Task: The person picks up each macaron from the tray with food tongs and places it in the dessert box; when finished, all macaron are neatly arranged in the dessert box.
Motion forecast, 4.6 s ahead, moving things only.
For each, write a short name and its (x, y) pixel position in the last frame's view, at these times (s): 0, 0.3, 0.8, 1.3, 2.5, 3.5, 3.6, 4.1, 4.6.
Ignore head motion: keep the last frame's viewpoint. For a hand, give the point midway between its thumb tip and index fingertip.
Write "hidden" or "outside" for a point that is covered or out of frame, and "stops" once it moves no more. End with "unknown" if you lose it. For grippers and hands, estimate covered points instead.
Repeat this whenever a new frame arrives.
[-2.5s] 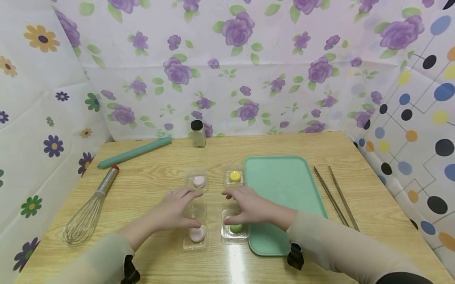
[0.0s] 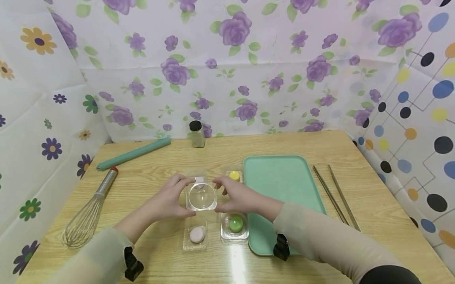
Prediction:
clear plastic dessert box lid: (201, 196) (201, 197) (201, 195) (201, 200) (198, 212) (194, 231) (193, 232) (192, 231) (195, 225)
clear dessert box base with pink macaron: (196, 237) (196, 237) (196, 237) (196, 237) (196, 237) (196, 237) (196, 237) (194, 234) (197, 228)
left hand: (194, 195) (193, 193) (195, 193) (199, 200) (194, 210) (190, 229) (191, 231) (188, 229) (191, 223)
right hand: (211, 193) (211, 188) (209, 182) (209, 185) (202, 209) (199, 228) (200, 229) (198, 228) (200, 223)

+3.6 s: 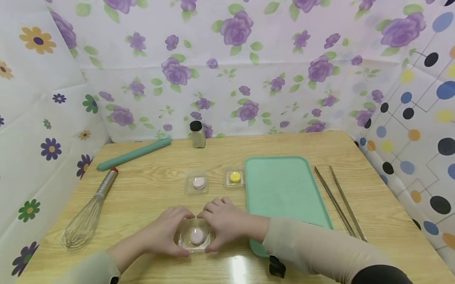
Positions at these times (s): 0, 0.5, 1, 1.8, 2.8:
clear plastic dessert box lid: (194, 234) (193, 232) (196, 227) (198, 224) (195, 224)
clear dessert box base with pink macaron: (196, 238) (194, 236) (198, 229) (199, 227) (195, 226)
left hand: (191, 232) (189, 231) (191, 224) (192, 222) (188, 223)
right hand: (201, 230) (199, 230) (201, 224) (201, 222) (200, 219)

